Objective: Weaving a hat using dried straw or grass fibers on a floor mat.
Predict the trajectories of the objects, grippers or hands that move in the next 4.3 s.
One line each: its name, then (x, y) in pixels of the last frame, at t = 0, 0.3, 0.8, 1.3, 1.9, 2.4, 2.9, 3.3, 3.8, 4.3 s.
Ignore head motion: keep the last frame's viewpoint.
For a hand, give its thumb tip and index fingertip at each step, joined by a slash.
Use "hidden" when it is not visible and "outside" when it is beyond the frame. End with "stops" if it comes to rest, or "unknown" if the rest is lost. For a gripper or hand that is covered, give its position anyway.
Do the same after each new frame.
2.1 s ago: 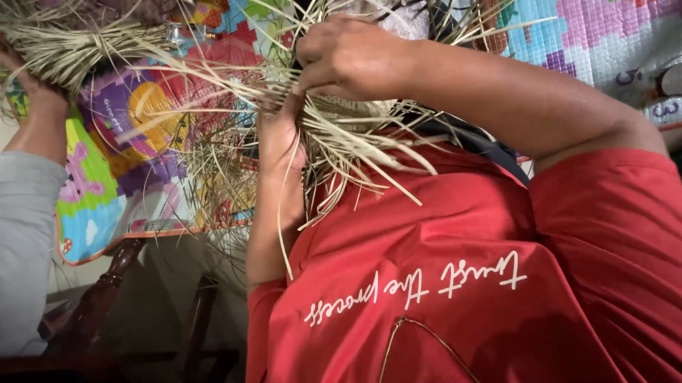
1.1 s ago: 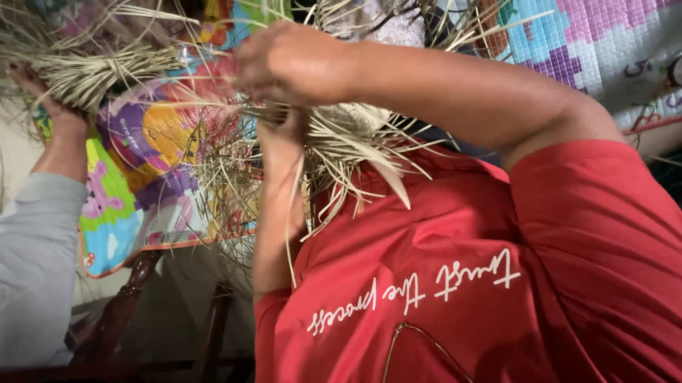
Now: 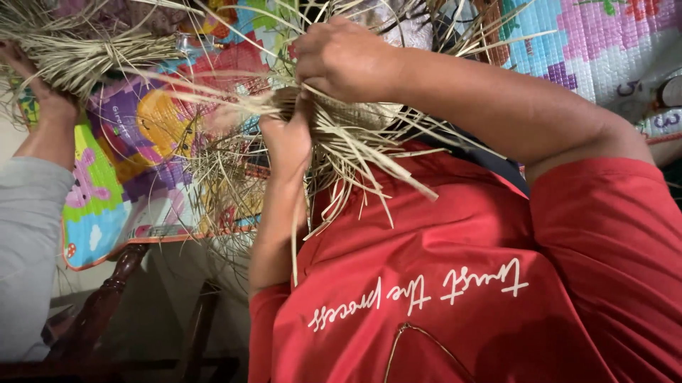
partly woven straw hat on a round form: (350, 103) (348, 103) (352, 106) (349, 106) (352, 102) (351, 101) (355, 103) (354, 102) (349, 87) (341, 97)
left hand: (307, 97)/(310, 98) (307, 97)/(310, 96) (311, 99)/(315, 103) (308, 99)/(316, 99) (305, 96)/(308, 88) (304, 91)/(314, 97) (306, 91)/(306, 80) (286, 91)/(302, 87) (284, 90)/(276, 85) (246, 90)/(191, 93)
right hand: (309, 80)/(312, 86) (320, 81)/(316, 92) (280, 85)/(275, 84) (328, 79)/(326, 70) (304, 79)/(309, 81) (328, 95)/(322, 93) (300, 88)/(294, 83) (321, 96)/(312, 100) (329, 117)/(317, 116) (362, 137)/(360, 134)

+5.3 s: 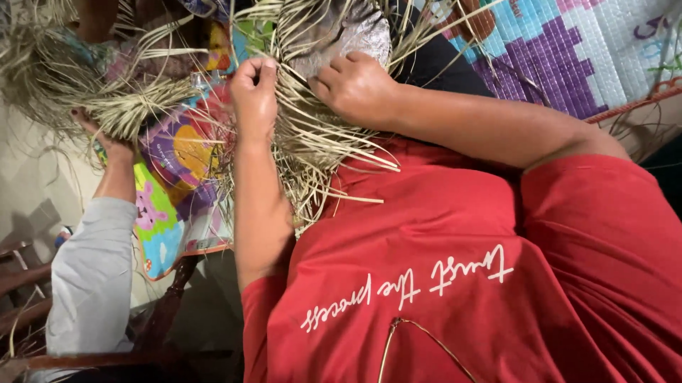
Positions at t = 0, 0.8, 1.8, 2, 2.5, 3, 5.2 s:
left hand: (272, 64)/(275, 72) (284, 63)/(286, 66) (285, 55)/(286, 65) (284, 51)/(292, 63) (286, 49)/(284, 61) (290, 49)/(290, 61) (289, 50)/(283, 60)
right hand: (327, 90)/(316, 77) (319, 72)/(305, 65) (293, 41)/(292, 31) (288, 30)/(285, 22) (302, 45)/(297, 38) (302, 49)/(307, 38) (296, 45)/(292, 41)

